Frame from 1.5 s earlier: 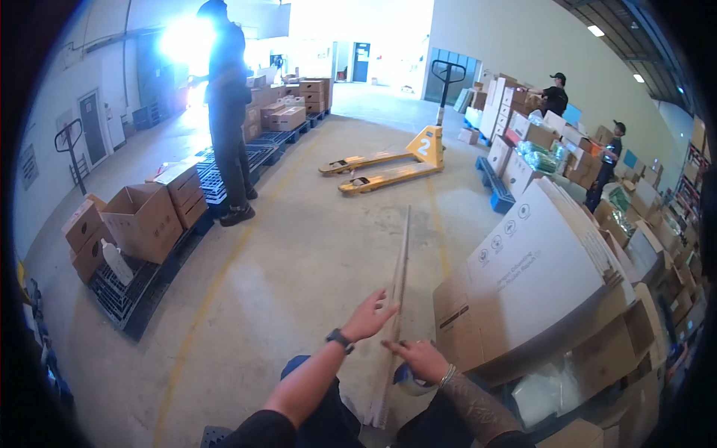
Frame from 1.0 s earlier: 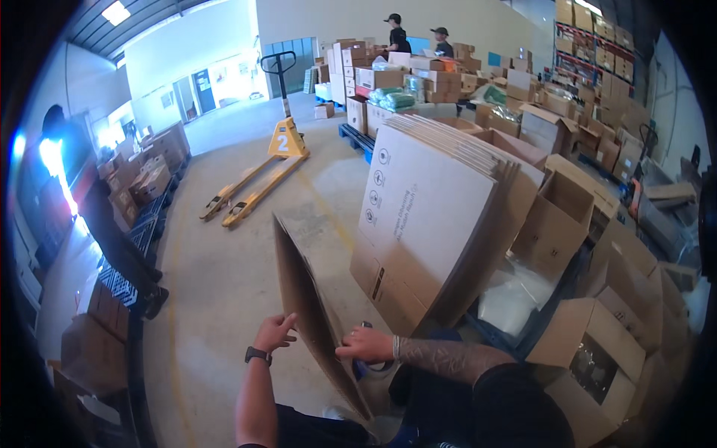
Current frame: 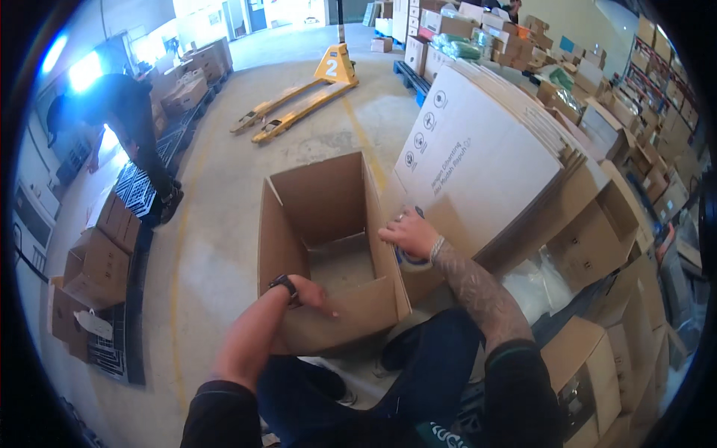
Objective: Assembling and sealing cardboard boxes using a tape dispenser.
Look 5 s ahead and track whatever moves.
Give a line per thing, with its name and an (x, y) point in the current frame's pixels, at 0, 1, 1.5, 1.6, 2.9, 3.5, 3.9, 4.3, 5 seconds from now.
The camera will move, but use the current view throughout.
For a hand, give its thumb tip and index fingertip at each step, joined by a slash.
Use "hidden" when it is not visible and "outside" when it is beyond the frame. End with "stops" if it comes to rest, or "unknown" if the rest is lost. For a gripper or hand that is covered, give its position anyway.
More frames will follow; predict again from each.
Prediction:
blue tape dispenser with clear tape: (412, 258) (359, 362) (438, 283) (431, 285) (363, 194) (332, 175) (328, 174) (344, 249) (375, 383)
brown printed cardboard box: (330, 255) (328, 257) (341, 269) (342, 267) (340, 267) (332, 256) (333, 257) (332, 268) (338, 281)
left hand: (342, 317)/(327, 322) (320, 212)/(299, 184) (339, 269)/(321, 240) (339, 268)/(323, 240) (333, 228)/(305, 201) (333, 227)/(304, 201) (334, 228)/(311, 198) (315, 241)/(306, 224) (349, 280)/(351, 258)
right hand: (395, 238)/(385, 234) (359, 350)/(331, 336) (440, 270)/(411, 230) (426, 269)/(398, 235) (341, 191)/(334, 189) (317, 181)/(321, 179) (313, 180)/(318, 182) (324, 238)/(336, 231) (368, 363)/(367, 365)

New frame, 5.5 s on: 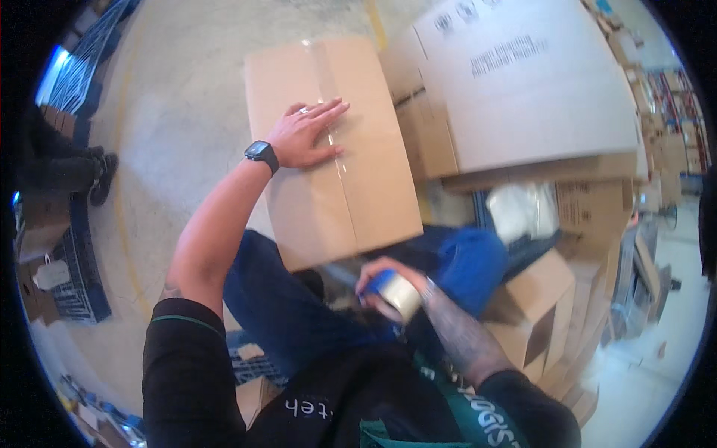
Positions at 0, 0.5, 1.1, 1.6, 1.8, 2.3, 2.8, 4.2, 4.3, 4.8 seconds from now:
blue tape dispenser with clear tape: (393, 293) (326, 4) (318, 61) (356, 287) (352, 289) (353, 259) (482, 180) (467, 168) (440, 227) (502, 370)
brown printed cardboard box: (332, 151) (342, 153) (344, 161) (330, 153) (328, 147) (331, 117) outside stops
brown printed cardboard box: (510, 84) (510, 84) (510, 84) (510, 84) (510, 84) (510, 84) (510, 84) (401, 36) (385, 26) (307, 85)
left hand: (334, 139)/(337, 102) (290, 74)/(275, 52) (282, 72)/(274, 51) (282, 77)/(271, 56) (293, 118)/(286, 89) (313, 206)/(340, 178) (351, 220)/(341, 177) (340, 161)/(309, 105) (359, 122)/(349, 20) (263, 122)/(278, 65)
right hand: (365, 296)/(363, 287) (299, 14)/(299, 6) (294, 50)/(304, 48) (348, 273)/(345, 272) (347, 267)/(342, 268) (356, 241)/(350, 237) (502, 150)/(499, 125) (515, 131)/(566, 72) (480, 182)/(535, 107) (483, 331)/(585, 324)

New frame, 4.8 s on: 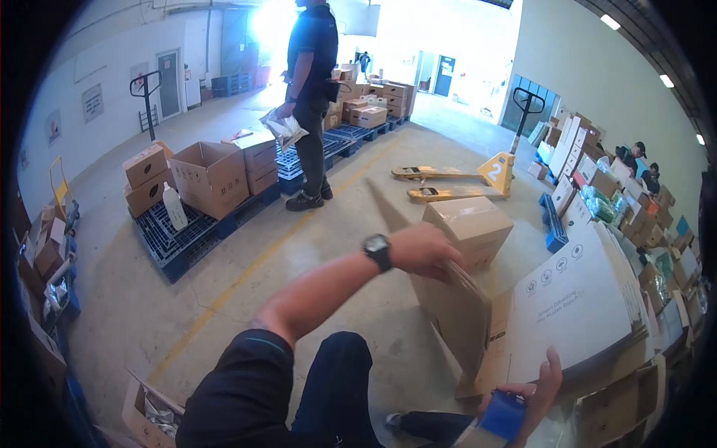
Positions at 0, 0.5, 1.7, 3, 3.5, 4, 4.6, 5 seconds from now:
blue tape dispenser with clear tape: (500, 419) (484, 420) (446, 375) (478, 363) (485, 347) (508, 387) (404, 418) (393, 423)
brown printed cardboard box: (446, 293) (424, 248) (446, 316) (434, 301) (427, 318) (429, 309) (414, 318) (421, 321)
left hand: (448, 282)/(460, 268) (393, 242)/(381, 239) (398, 390)/(402, 370) (402, 279)/(398, 279) (429, 396)/(440, 365) (437, 351)/(428, 342) (427, 354)/(404, 354) (425, 252)/(426, 229)
right hand: (493, 392)/(545, 365) (482, 390)/(522, 367) (455, 357)/(450, 339) (480, 345)/(476, 342) (489, 334)/(484, 327) (516, 368)/(508, 347) (412, 406)/(405, 375) (401, 405)/(397, 378)

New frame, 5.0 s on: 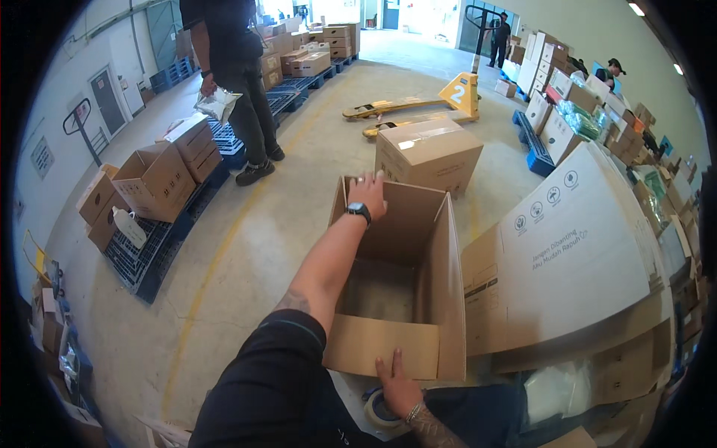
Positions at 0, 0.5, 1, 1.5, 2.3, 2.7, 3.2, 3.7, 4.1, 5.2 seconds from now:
blue tape dispenser with clear tape: (384, 409) (385, 410) (447, 403) (414, 346) (420, 332) (412, 337) (407, 351) (428, 193) (427, 208) (416, 213)
brown printed cardboard box: (398, 280) (392, 291) (397, 293) (389, 285) (397, 295) (397, 299) (396, 299) (401, 307) stops
left hand: (383, 203)/(378, 175) (374, 240)/(375, 231) (388, 284)/(379, 250) (389, 291)/(384, 257) (395, 241)/(378, 223) (406, 279)/(393, 253) (404, 239)/(385, 212) (405, 244)/(386, 220) stops
right hand: (390, 387)/(378, 359) (393, 387)/(377, 360) (454, 374)/(449, 339) (427, 334)/(417, 296) (414, 320)/(405, 295) (415, 328)/(400, 297) (409, 341)/(391, 310) (413, 199)/(405, 182) (414, 204)/(418, 192) (397, 208)/(404, 206)

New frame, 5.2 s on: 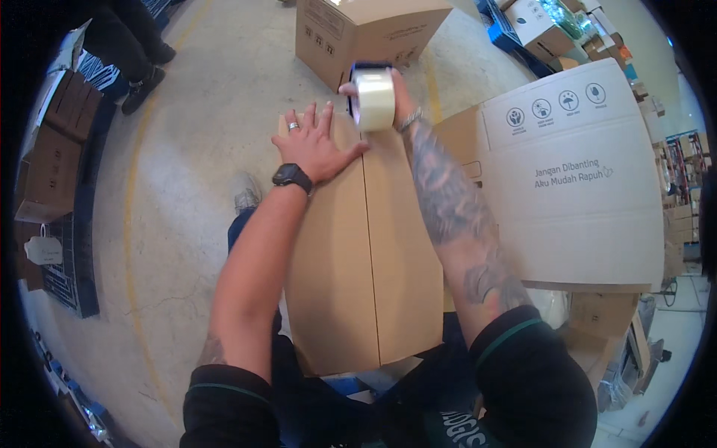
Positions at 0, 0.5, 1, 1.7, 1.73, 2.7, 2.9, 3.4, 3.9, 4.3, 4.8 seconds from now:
blue tape dispenser with clear tape: (373, 97) (385, 338) (376, 328) (379, 240) (380, 240) (410, 354) (415, 348) (432, 319) (501, 332) (445, 119) (374, 55)
brown printed cardboard box: (365, 244) (359, 243) (349, 236) (357, 173) (358, 173) (368, 180) (363, 182) (357, 184) (366, 221) stops
left hand: (358, 148)/(325, 107) (344, 158)/(337, 124) (338, 367)/(344, 313) (340, 290)/(350, 230) (341, 290)/(350, 229) (367, 293)/(371, 238) (380, 288)/(381, 241) (343, 270)/(376, 243) (370, 321)/(392, 292) (344, 216)/(338, 175) (351, 208)/(346, 166)
right hand: (341, 92)/(350, 87) (378, 305)/(381, 301) (361, 309)/(374, 306) (377, 207)/(374, 212) (379, 211)/(375, 216) (386, 338)/(392, 335) (394, 336)/(399, 328) (412, 311)/(418, 305) (492, 311)/(483, 292) (417, 104)/(415, 93) (347, 48)/(356, 49)

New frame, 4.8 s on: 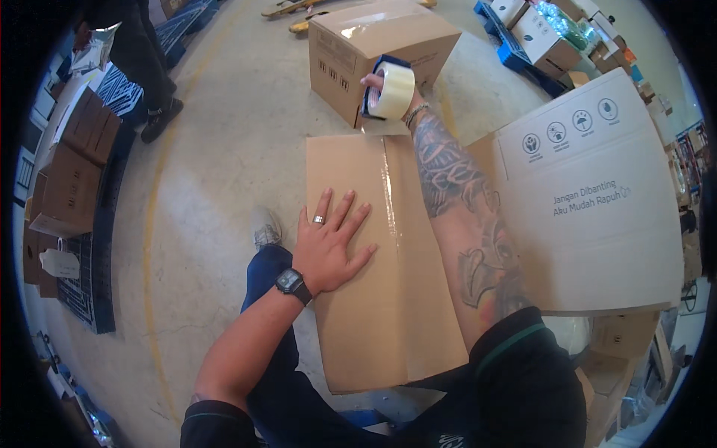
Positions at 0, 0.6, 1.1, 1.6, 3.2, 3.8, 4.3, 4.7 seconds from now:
blue tape dispenser with clear tape: (389, 90) (385, 109) (404, 239) (408, 385) (441, 343) (538, 282) (638, 267) (612, 335)
brown printed cardboard box: (383, 263) (372, 260) (388, 263) (394, 280) (404, 248) (622, 119) (660, 143) (660, 143)
flattened printed cardboard box: (583, 199) (583, 199) (583, 199) (583, 199) (583, 199) (583, 199) (563, 198) (561, 198)
left hand: (371, 247)/(365, 205) (376, 247)/(370, 205) (348, 222)/(343, 196) (373, 319)/(385, 271) (351, 298)/(321, 261) (263, 170)/(247, 54) (348, 356)/(343, 325) (449, 382)/(474, 352)
right hand: (362, 83)/(371, 84) (359, 103)/(362, 106) (403, 208)/(400, 213) (386, 370)/(401, 367) (432, 332)/(431, 330) (529, 261)/(571, 238) (652, 269)/(672, 261) (636, 321)/(671, 302)

